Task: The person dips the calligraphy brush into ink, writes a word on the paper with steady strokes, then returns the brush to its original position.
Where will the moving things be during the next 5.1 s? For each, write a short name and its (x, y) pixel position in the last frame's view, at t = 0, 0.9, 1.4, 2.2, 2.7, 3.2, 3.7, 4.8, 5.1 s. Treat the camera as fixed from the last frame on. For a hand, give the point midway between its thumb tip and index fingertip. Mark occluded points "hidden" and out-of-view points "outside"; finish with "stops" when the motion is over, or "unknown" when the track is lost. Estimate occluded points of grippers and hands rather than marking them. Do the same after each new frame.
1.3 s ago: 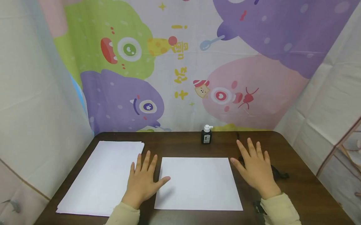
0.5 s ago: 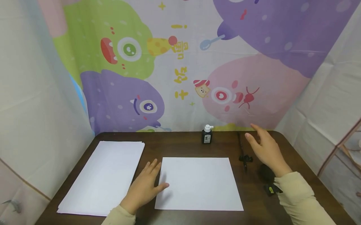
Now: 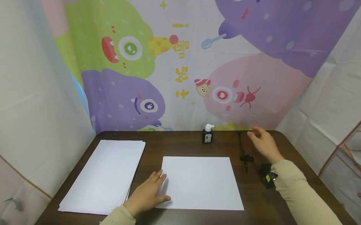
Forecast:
dark calligraphy brush: (243, 151) (243, 151) (243, 150) (242, 149) (242, 148) (245, 142) (247, 136) (273, 121) (286, 124)
left hand: (167, 183) (167, 191) unknown
right hand: (245, 128) (239, 139) (239, 143) (238, 146) (238, 144) (241, 138) (242, 132) (266, 120) (278, 123)

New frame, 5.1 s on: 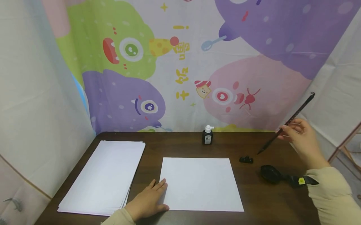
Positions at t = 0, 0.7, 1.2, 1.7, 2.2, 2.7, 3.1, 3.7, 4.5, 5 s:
dark calligraphy brush: (285, 125) (304, 143) (303, 152) (301, 153) (303, 153) (304, 151) (309, 148) (306, 141) (270, 128) (238, 128)
right hand: (277, 125) (291, 143) (291, 150) (290, 153) (292, 152) (293, 150) (297, 147) (294, 139) (261, 128) (231, 128)

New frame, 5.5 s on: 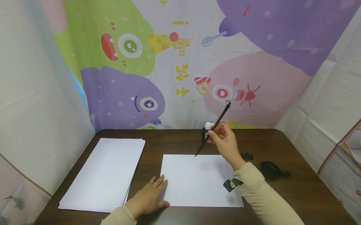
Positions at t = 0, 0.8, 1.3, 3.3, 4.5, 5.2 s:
dark calligraphy brush: (213, 129) (189, 134) (183, 137) (175, 147) (171, 153) (170, 158)
right hand: (207, 130) (185, 134) (180, 137) (172, 146) (169, 151) (167, 156)

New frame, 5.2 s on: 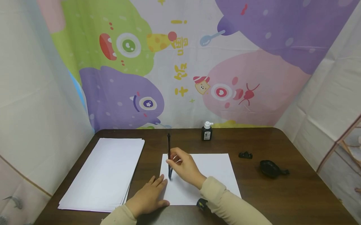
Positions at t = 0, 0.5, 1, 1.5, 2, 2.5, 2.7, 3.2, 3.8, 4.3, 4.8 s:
dark calligraphy brush: (170, 157) (169, 160) (173, 153) (180, 143) (180, 144) (179, 145) (179, 146) (180, 147) (182, 150) (183, 154) (185, 157)
right hand: (167, 155) (166, 159) (170, 153) (176, 144) (177, 144) (176, 145) (176, 146) (176, 147) (178, 150) (180, 153) (181, 156)

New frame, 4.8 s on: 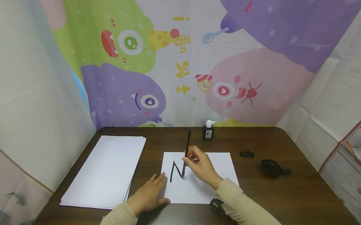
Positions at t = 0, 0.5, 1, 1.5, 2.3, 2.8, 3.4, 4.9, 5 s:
dark calligraphy brush: (186, 155) (188, 155) (188, 151) (188, 150) (187, 147) (186, 144) (185, 141) (191, 138) (192, 139)
right hand: (182, 154) (184, 154) (184, 151) (184, 150) (183, 146) (183, 143) (182, 140) (187, 137) (188, 139)

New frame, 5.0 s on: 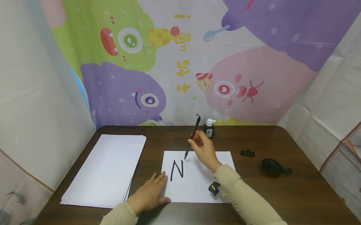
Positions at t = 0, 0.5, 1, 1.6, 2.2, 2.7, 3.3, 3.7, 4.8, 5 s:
dark calligraphy brush: (192, 138) (191, 141) (190, 142) (192, 143) (193, 145) (194, 148) (195, 151) (196, 153) (198, 150) (199, 149)
right hand: (188, 138) (187, 140) (186, 141) (187, 143) (188, 145) (189, 147) (190, 151) (191, 153) (193, 150) (194, 149)

